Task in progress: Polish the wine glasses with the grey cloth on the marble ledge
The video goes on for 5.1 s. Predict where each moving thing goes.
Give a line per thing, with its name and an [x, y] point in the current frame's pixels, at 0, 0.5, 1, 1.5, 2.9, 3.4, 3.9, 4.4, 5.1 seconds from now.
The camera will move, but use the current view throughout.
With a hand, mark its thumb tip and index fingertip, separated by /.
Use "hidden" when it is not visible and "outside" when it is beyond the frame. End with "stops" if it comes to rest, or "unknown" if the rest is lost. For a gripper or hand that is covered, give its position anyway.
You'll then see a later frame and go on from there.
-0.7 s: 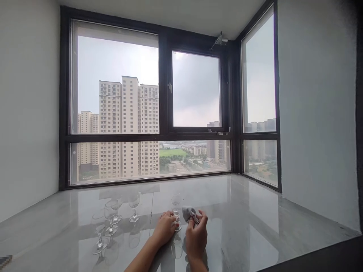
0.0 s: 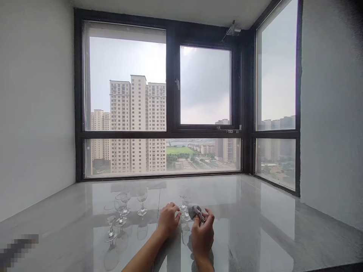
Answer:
grey cloth: [195, 212] [189, 215] [182, 223] [178, 220] [197, 213] [199, 212] [203, 212] [178, 226] [164, 243]
clear wine glass: [142, 201] [141, 200] [157, 198] [174, 221] [170, 213] [183, 224] stops
clear wine glass: [111, 222] [111, 222] [111, 222] [111, 222] [111, 222] [111, 222] [111, 222] [111, 222] [117, 220]
left hand: [179, 213]/[180, 212] [144, 202]/[135, 198] [157, 204]/[155, 196] [167, 223]/[170, 222] [180, 219]/[177, 224] [183, 233]/[184, 222] [183, 244]/[189, 238] [164, 214]/[168, 217] [114, 228]/[117, 225]
right hand: [200, 214]/[204, 209] [192, 216]/[196, 209] [187, 226]/[190, 209] [185, 225]/[184, 209] [198, 215]/[205, 210] [201, 215]/[209, 210] [204, 215]/[214, 213] [183, 231]/[184, 223] [172, 246]/[168, 226]

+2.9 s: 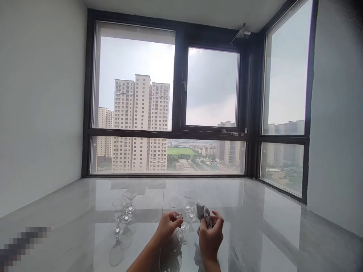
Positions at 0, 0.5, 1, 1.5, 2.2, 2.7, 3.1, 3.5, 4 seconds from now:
grey cloth: [204, 214] [206, 213] [210, 213] [186, 225] [171, 241] [166, 238] [166, 218] [165, 221] [157, 232]
clear wine glass: [178, 212] [190, 224] [193, 224] stops
clear wine glass: [117, 219] [117, 219] [117, 219] [117, 219] [124, 216] [146, 225] [148, 229] [148, 212] [152, 230]
left hand: [186, 218]/[183, 223] [189, 232]/[190, 221] [189, 243]/[196, 238] [171, 212]/[175, 216] [121, 223]/[124, 221] [149, 224]/[154, 217] [149, 232]/[151, 234] [149, 220]/[150, 223] [151, 221]/[150, 230]
right hand: [205, 216]/[211, 211] [208, 215]/[216, 212] [212, 216]/[221, 214] [190, 230]/[192, 223] [179, 245]/[174, 225] [175, 241]/[170, 224] [171, 221]/[173, 210] [171, 224]/[173, 212] [167, 235]/[163, 220]

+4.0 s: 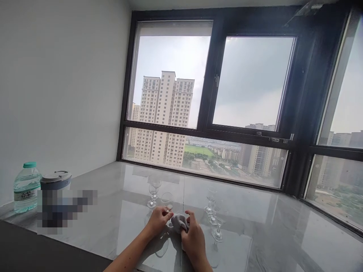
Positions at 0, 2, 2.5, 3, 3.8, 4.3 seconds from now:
grey cloth: [179, 223] hidden hidden [202, 236] [207, 236] [238, 248]
clear wine glass: [174, 220] [198, 198] stops
clear wine glass: [152, 194] [152, 189] [179, 196] [194, 231] [195, 227] [195, 222]
left hand: [174, 212]/[171, 219] [154, 192]/[145, 189] [174, 203]/[175, 196] [185, 226]/[188, 229] [188, 225]/[186, 230] unknown

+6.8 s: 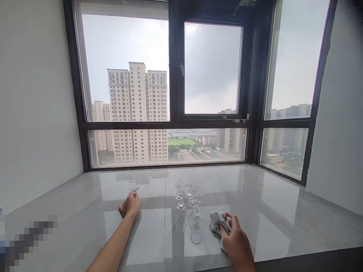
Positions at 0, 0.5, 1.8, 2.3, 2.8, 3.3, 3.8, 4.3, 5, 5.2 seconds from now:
grey cloth: [219, 224] [219, 221] [186, 224] [195, 217] [216, 219] stops
clear wine glass: [134, 189] [166, 191] [179, 219] [178, 214] [171, 211] [171, 207] [186, 212] [187, 210] [175, 205] [149, 197]
left hand: [138, 196]/[137, 195] [159, 203]/[162, 201] [169, 220]/[173, 220] [170, 220]/[172, 222] [172, 217]/[172, 224] [172, 222]/[171, 224] [183, 219]/[181, 222] [183, 216]/[184, 214] [174, 222]/[179, 223] [152, 212]/[154, 208]
right hand: [223, 223]/[224, 215] [222, 223]/[223, 214] [194, 233]/[184, 218] [197, 217]/[201, 209] [216, 219]/[222, 213] [223, 221]/[224, 213] stops

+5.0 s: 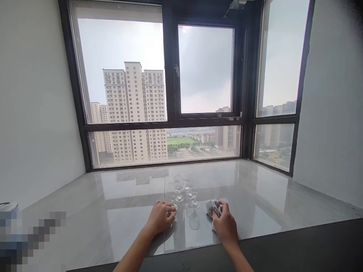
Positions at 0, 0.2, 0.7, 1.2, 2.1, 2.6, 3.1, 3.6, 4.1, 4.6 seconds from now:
clear wine glass: [193, 198] [193, 198] [193, 198] [193, 198] [193, 198] [194, 198] [172, 202] [132, 197] stops
clear wine glass: [179, 190] [179, 190] [179, 190] [179, 189] [138, 188] stops
clear wine glass: [173, 196] [150, 191] [144, 184] stops
left hand: [173, 212]/[177, 213] [153, 205]/[155, 202] [148, 197]/[146, 191] [184, 211]/[182, 198] [144, 206]/[142, 198] [194, 218]/[193, 204] [179, 227]/[180, 216] [141, 215]/[139, 207] [189, 223]/[187, 205] [192, 210]/[188, 199]

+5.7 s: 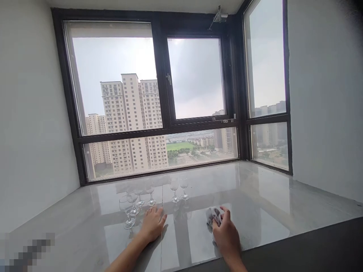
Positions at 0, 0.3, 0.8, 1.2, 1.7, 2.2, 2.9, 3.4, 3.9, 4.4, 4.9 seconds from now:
grey cloth: [213, 217] [213, 218] [214, 217] [213, 217] [213, 217] [214, 217] [213, 217] [212, 216] [213, 216] [205, 220] [182, 208]
clear wine glass: [175, 191] [175, 190] [165, 196] [150, 202] stops
clear wine glass: [184, 190] [184, 190] [184, 190] [184, 190] [184, 190] [184, 190] [146, 220] [148, 225] [172, 213] [166, 199] [171, 211]
left hand: [166, 215]/[163, 208] [183, 205]/[179, 197] [171, 215]/[171, 208] [156, 219]/[154, 208] [185, 222]/[181, 208] [191, 207]/[189, 198] [149, 238]/[155, 231] [150, 241]/[155, 236] [172, 220]/[178, 224] [162, 212]/[165, 207] [164, 217]/[171, 214]
right hand: [217, 217]/[219, 208] [218, 218]/[219, 209] [217, 217]/[220, 209] [217, 217]/[218, 209] [217, 217]/[218, 208] [218, 218]/[219, 208] [216, 216]/[217, 209] [216, 216]/[217, 209] [216, 217]/[217, 208] [207, 220]/[205, 211] [188, 213]/[186, 200]

